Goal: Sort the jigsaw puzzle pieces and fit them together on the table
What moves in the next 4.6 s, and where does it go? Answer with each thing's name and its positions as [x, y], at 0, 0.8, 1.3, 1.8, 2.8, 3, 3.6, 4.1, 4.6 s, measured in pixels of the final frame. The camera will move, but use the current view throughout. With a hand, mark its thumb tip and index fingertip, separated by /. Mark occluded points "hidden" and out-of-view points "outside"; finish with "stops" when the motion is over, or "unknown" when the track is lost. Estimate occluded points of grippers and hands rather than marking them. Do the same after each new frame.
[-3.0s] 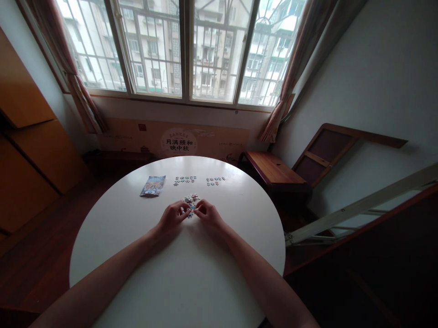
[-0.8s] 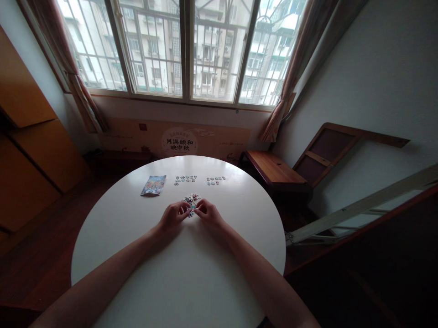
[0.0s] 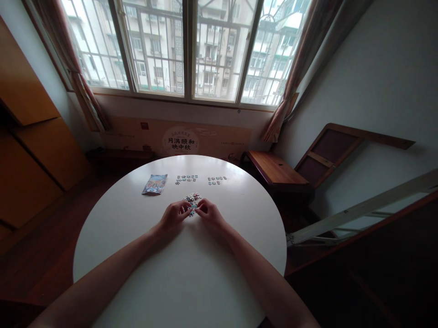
small blue-green jigsaw piece: [194, 206] [194, 205] [192, 204] [175, 196] hidden hidden hidden hidden hidden
left hand: [192, 210]/[191, 209] [193, 209]/[192, 209] [190, 207]/[189, 206] [172, 199]/[171, 198] [178, 202]/[178, 197] [179, 203]/[178, 197] [181, 202]/[177, 193] [188, 194]/[182, 188] [192, 189]/[185, 184]

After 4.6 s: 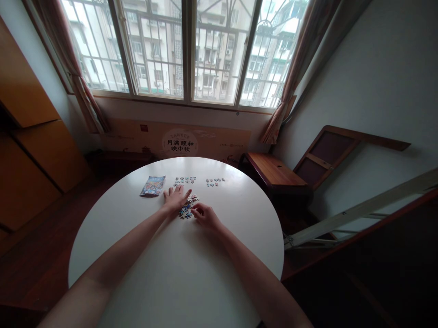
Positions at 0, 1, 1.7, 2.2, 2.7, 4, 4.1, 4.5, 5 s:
left hand: [191, 191]/[184, 186] [186, 188]/[183, 185] [184, 205]/[183, 207] [185, 210]/[183, 211] [186, 211]/[184, 212] [187, 211]/[185, 211] [187, 211]/[185, 211] [188, 209]/[187, 210] [188, 208]/[186, 208]

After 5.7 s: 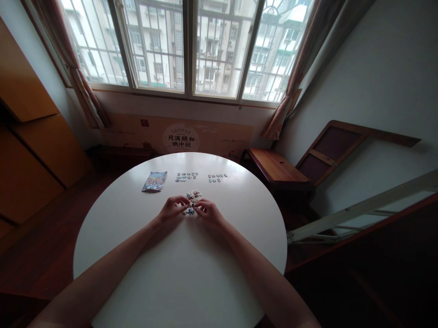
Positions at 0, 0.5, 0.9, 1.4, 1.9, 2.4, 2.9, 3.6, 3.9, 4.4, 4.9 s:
right hand: [193, 209]/[192, 209] [194, 208]/[193, 209] [198, 203]/[196, 202] [197, 205]/[196, 204] [198, 203]/[196, 201] [197, 205]/[198, 204] stops

